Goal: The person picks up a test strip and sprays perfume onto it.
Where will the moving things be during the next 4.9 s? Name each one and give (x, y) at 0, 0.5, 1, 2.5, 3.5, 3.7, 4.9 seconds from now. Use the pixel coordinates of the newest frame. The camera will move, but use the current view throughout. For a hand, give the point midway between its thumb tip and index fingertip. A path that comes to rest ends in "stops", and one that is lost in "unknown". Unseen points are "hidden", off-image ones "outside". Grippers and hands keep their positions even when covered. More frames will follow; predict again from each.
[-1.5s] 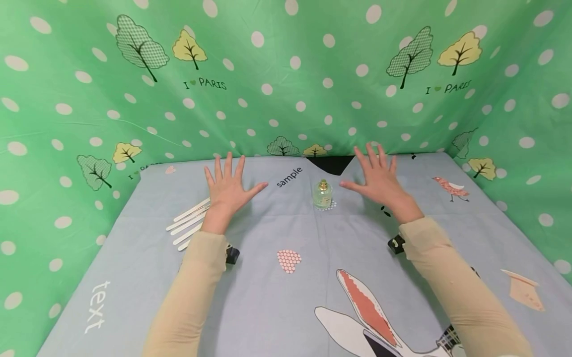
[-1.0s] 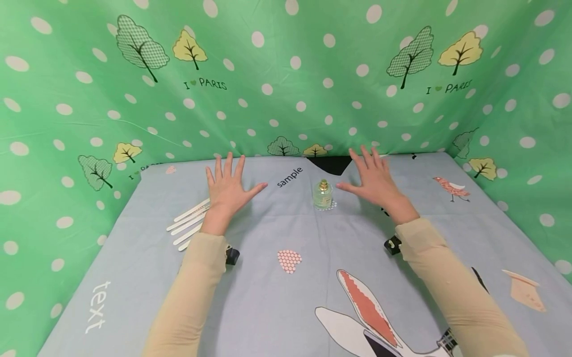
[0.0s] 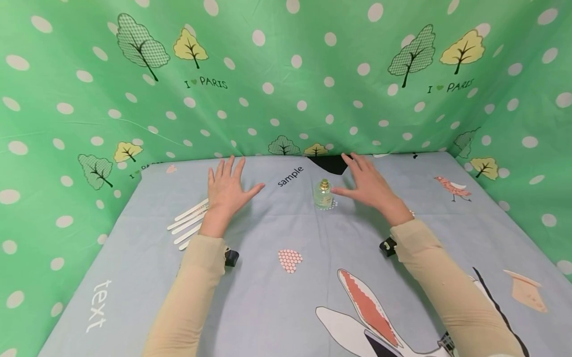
white paper test strip: (188, 243) (188, 243) (188, 243) (188, 243) (188, 243) (188, 243) (204, 221)
left hand: (249, 170) (248, 172) (241, 180) (183, 221) (176, 248) (176, 249) (175, 244)
right hand: (336, 172) (329, 177) (323, 180) (318, 185) (321, 182) (320, 182) (319, 190)

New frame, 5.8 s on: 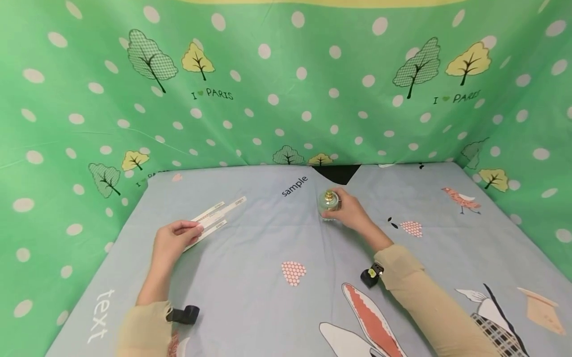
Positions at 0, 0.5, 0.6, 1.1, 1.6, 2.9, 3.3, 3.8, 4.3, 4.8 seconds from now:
glass perfume bottle with gold nozzle: (329, 202) (328, 201) (328, 200) (329, 195) (331, 189) (313, 191) (308, 194) (305, 194) (307, 194) (313, 194)
white paper test strip: (222, 212) (232, 199) (234, 198) (241, 193) (244, 191) (258, 187) (266, 185) (271, 187) (273, 185) (265, 183)
left hand: (196, 228) (205, 215) (207, 213) (214, 207) (218, 205) (231, 199) (238, 197) (243, 197) (246, 198) (238, 195)
right hand: (324, 203) (324, 204) (325, 204) (324, 196) (325, 187) (305, 187) (298, 190) (294, 190) (298, 191) (303, 190)

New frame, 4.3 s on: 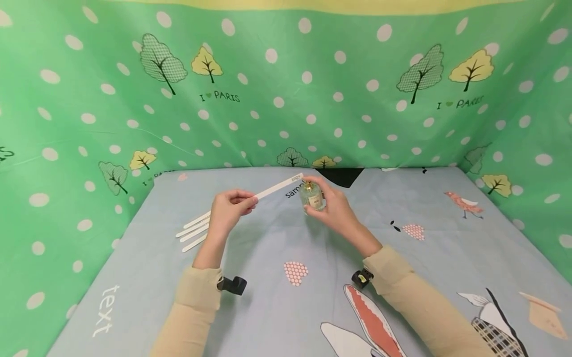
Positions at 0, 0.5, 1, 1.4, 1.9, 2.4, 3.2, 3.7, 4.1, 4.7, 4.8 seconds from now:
glass perfume bottle with gold nozzle: (312, 195) (317, 195) (322, 195) (323, 195) (323, 195) (325, 195) (324, 197) stops
white paper test strip: (278, 186) (270, 184) (252, 175) (237, 172) (227, 167) (221, 166) (215, 174) (216, 186) (214, 190) stops
left hand: (251, 198) (244, 195) (226, 188) (212, 183) (202, 179) (197, 178) (192, 184) (190, 191) (186, 197) (175, 200) (174, 201)
right hand: (302, 192) (308, 191) (313, 191) (315, 190) (315, 190) (317, 190) (315, 193) stops

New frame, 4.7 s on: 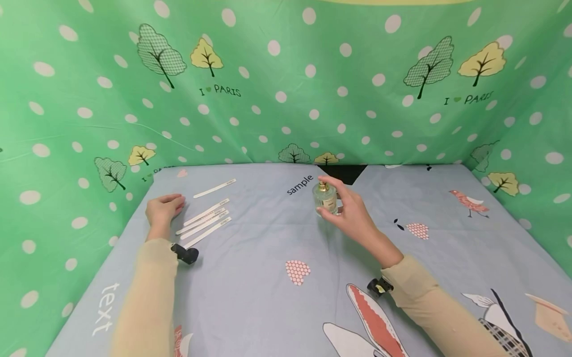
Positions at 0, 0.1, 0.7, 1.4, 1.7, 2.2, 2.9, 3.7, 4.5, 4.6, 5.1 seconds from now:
left hand: (175, 197) (173, 198) (167, 202) (167, 206) (171, 209) (172, 216) (175, 228) (179, 237) (183, 245) stops

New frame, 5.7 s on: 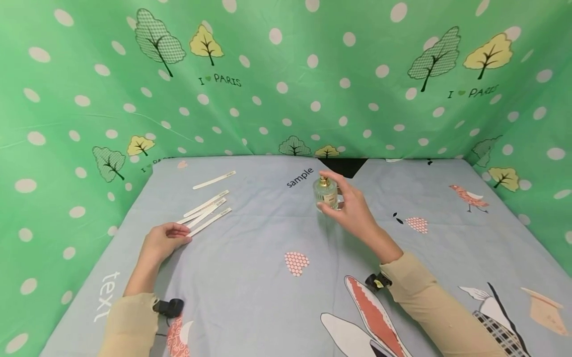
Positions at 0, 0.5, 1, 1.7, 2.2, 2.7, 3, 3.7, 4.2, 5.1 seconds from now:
white paper test strip: (209, 222) (208, 215) (212, 202) (223, 185) (233, 182) (245, 180) (254, 179) (265, 176) (274, 175) (284, 177)
left hand: (184, 237) (182, 232) (185, 216) (195, 199) (204, 195) (216, 190) (224, 188) (235, 184) (244, 184) (254, 184)

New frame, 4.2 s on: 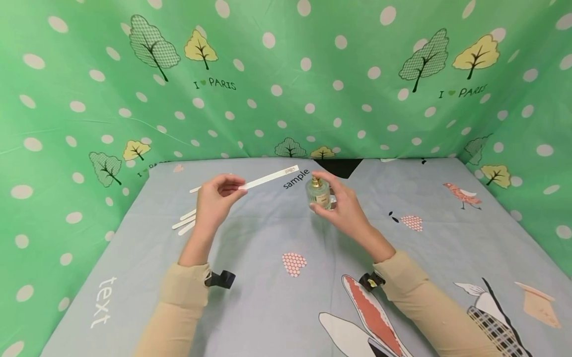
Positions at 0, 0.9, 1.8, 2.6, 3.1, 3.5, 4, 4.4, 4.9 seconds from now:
white paper test strip: (270, 177) (280, 179) (285, 179) (271, 171) (261, 170) (252, 170) (238, 174) (228, 175) (219, 179)
left hand: (240, 186) (250, 186) (256, 186) (241, 178) (231, 178) (222, 178) (209, 182) (200, 183) (192, 186)

